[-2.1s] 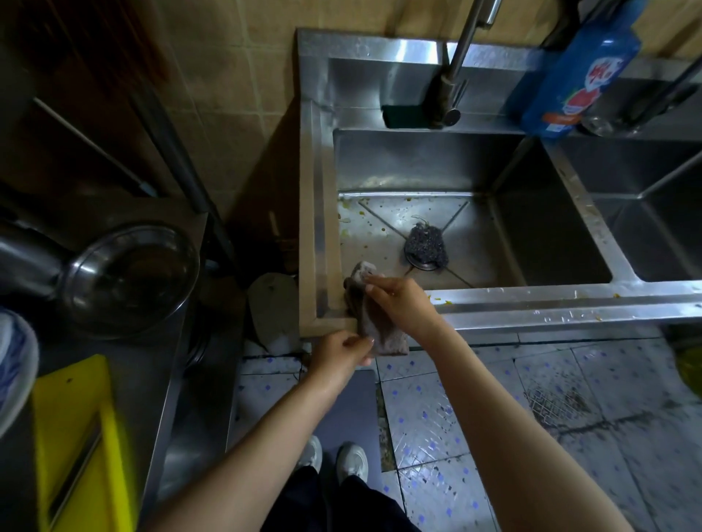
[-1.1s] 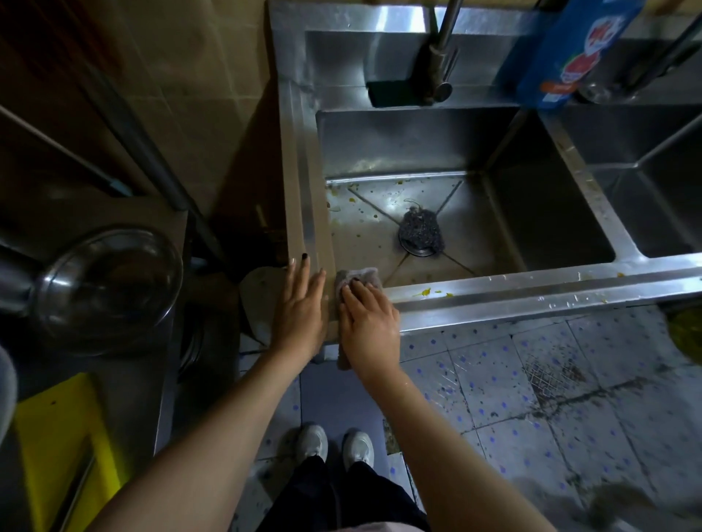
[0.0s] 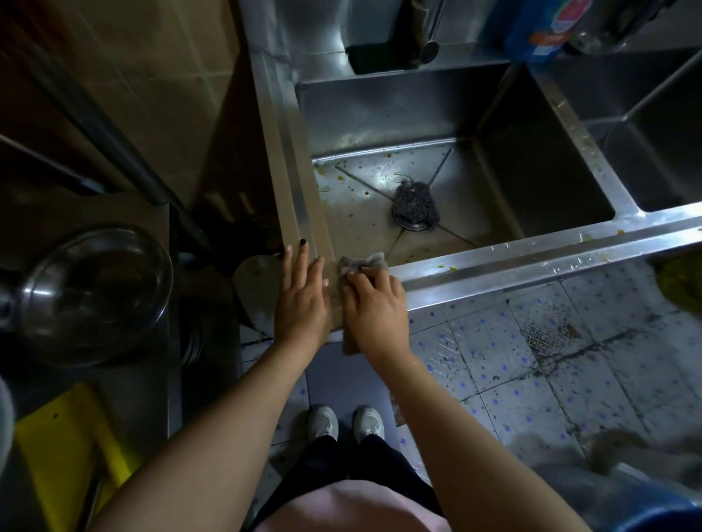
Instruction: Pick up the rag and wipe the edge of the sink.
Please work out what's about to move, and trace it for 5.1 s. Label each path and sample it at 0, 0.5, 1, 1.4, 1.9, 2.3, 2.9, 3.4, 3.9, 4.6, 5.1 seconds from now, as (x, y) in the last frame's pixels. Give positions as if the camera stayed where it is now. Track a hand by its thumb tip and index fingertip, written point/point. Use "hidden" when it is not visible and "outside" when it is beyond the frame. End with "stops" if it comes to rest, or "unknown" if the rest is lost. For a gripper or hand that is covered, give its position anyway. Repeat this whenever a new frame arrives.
gray cleaning rag: (361, 294) (417, 281) (419, 280) (426, 278) (450, 273) (507, 260) (492, 262) (540, 253) (510, 260) stops
left hand: (319, 275)/(316, 253) (322, 274)/(317, 253) (326, 274)/(318, 253) (335, 275)/(318, 251) (393, 272)/(379, 261) (442, 262)/(427, 251) (450, 259)/(439, 251) (453, 259)/(439, 256) stops
right hand: (349, 287)/(351, 283) (403, 275)/(407, 271) (409, 270)/(411, 263) (413, 270)/(416, 257) (441, 267)/(438, 259) (501, 256)/(495, 252) (482, 272)/(484, 260) (532, 245)/(529, 233) (501, 255)/(498, 243) stops

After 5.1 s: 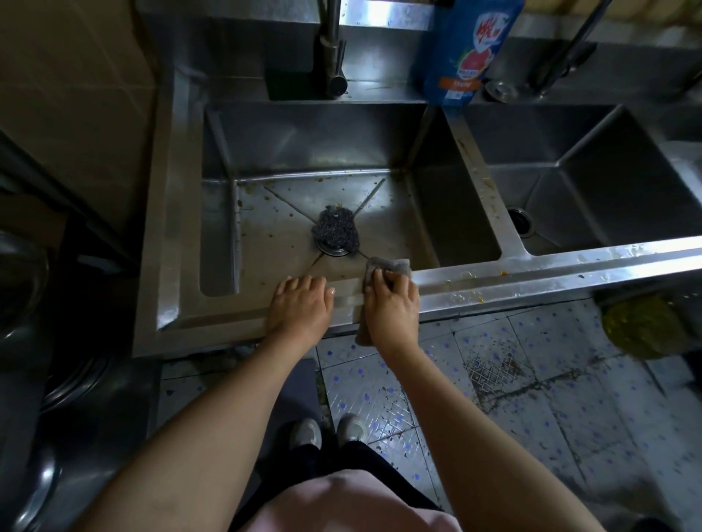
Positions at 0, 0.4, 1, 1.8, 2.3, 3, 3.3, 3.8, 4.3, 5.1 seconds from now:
gray cleaning rag: (383, 294) (392, 295) (459, 284) (464, 283) (490, 276) (498, 277) (445, 287) (504, 279) (522, 261) (506, 236)
left hand: (328, 287)/(322, 285) (330, 285)/(321, 285) (412, 275)/(399, 266) (421, 273)/(411, 275) (421, 274)/(411, 276) (421, 273)/(411, 276) (414, 272)/(408, 277) (425, 268)/(410, 277) (485, 256)/(474, 269) (485, 258)/(472, 268)
right hand: (371, 285)/(376, 271) (382, 287)/(388, 269) (452, 278)/(445, 260) (453, 277)/(447, 278) (481, 274)/(479, 276) (486, 276)/(484, 271) (439, 288)/(432, 279) (501, 277)/(494, 267) (517, 257)/(505, 242) (499, 234)/(491, 211)

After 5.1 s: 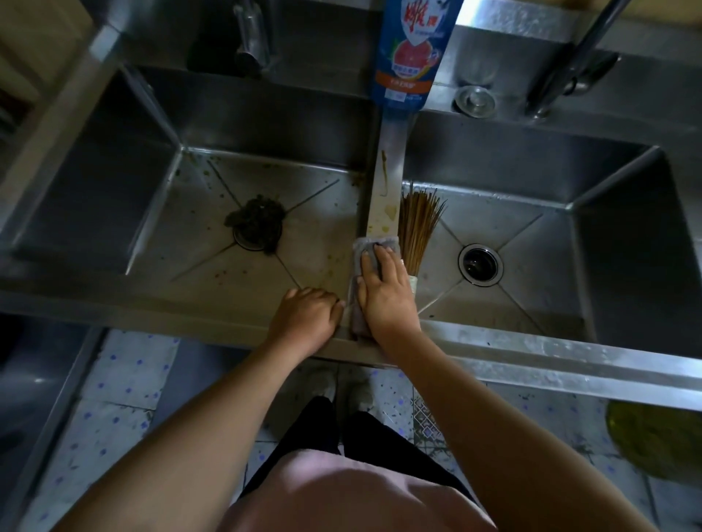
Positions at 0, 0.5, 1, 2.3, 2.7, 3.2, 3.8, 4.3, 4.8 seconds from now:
gray cleaning rag: (373, 281) (372, 300) (381, 282) (385, 215) (389, 184) (391, 174) (392, 166) (391, 180) (393, 154)
left hand: (340, 299)/(334, 305) (335, 292)/(327, 310) (340, 295)/(328, 308) (391, 258)/(376, 217) (392, 237)/(375, 206) (390, 243)/(366, 215) (394, 245)/(365, 213) (391, 247)/(364, 220) (390, 247)/(362, 220)
right hand: (360, 275)/(368, 245) (356, 296)/(365, 262) (365, 277)/(374, 248) (374, 208)/(383, 185) (377, 172)/(385, 150) (378, 165)/(387, 142) (378, 157)/(389, 136) (379, 172)/(387, 148) (383, 144)/(394, 125)

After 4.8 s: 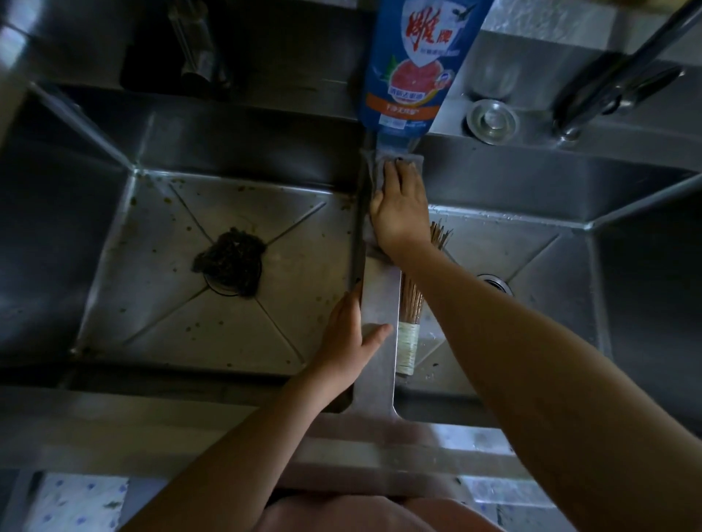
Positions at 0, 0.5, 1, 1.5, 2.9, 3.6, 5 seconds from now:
gray cleaning rag: (391, 197) (391, 252) (391, 193) (390, 233) (385, 286) (249, 299) (237, 125)
left hand: (390, 321)/(354, 280) (401, 316)/(387, 280) (392, 322)/(357, 279) (397, 318)/(373, 272) (352, 324)/(316, 277) (165, 304)/(160, 226) (166, 118)/(160, 93)
right hand: (379, 188)/(391, 159) (373, 242)/(387, 210) (376, 189)/(388, 159) (373, 223)/(385, 192) (381, 287)/(384, 247) (233, 272)/(244, 211) (219, 100)/(242, 57)

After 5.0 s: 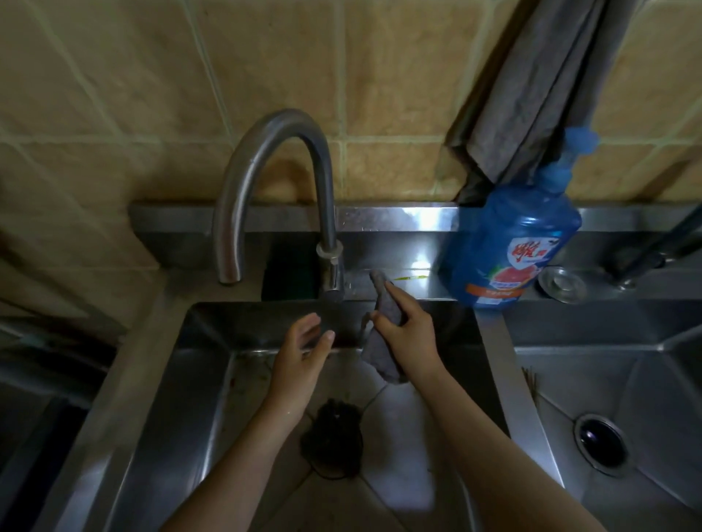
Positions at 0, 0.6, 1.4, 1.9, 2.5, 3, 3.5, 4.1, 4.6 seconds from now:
gray cleaning rag: (385, 331) (353, 290) (372, 295) (380, 295) (413, 296) (408, 296) (405, 296) (396, 343) (353, 436)
left hand: (329, 334)/(320, 313) (331, 324)/(324, 307) (348, 321)/(342, 309) (363, 325)/(361, 313) (387, 299)/(380, 286) (382, 296)/(373, 282) (380, 307)/(373, 292) (351, 337)/(346, 321) (266, 437)/(262, 411)
right hand: (372, 315)/(383, 280) (357, 294)/(361, 270) (374, 290)/(379, 276) (373, 289)/(378, 275) (413, 284)/(417, 267) (406, 285)/(412, 268) (397, 302)/(407, 274) (391, 328)/(385, 308) (348, 418)/(339, 390)

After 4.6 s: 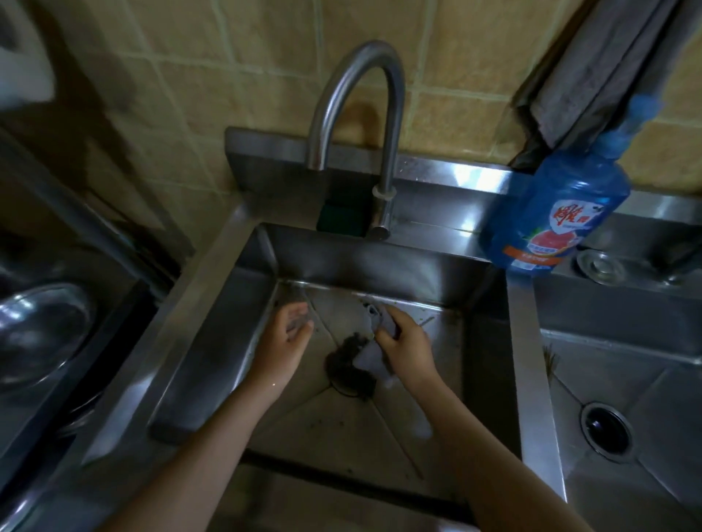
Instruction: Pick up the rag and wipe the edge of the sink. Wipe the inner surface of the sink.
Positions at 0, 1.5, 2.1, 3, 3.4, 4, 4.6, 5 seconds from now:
gray cleaning rag: (377, 342) (302, 355) (304, 355) (296, 333) (306, 352) (296, 330) (294, 332) (287, 328)
left hand: (310, 321)/(309, 303) (283, 396)/(275, 363) (281, 387)/(279, 358) (276, 391)/(278, 362) stops
right hand: (376, 327)/(373, 305) (289, 356)/(299, 333) (290, 352)/(293, 333) (283, 329)/(285, 307) (293, 359)/(294, 328) (283, 330)/(289, 308) (283, 335)/(291, 314) (275, 329)/(283, 308)

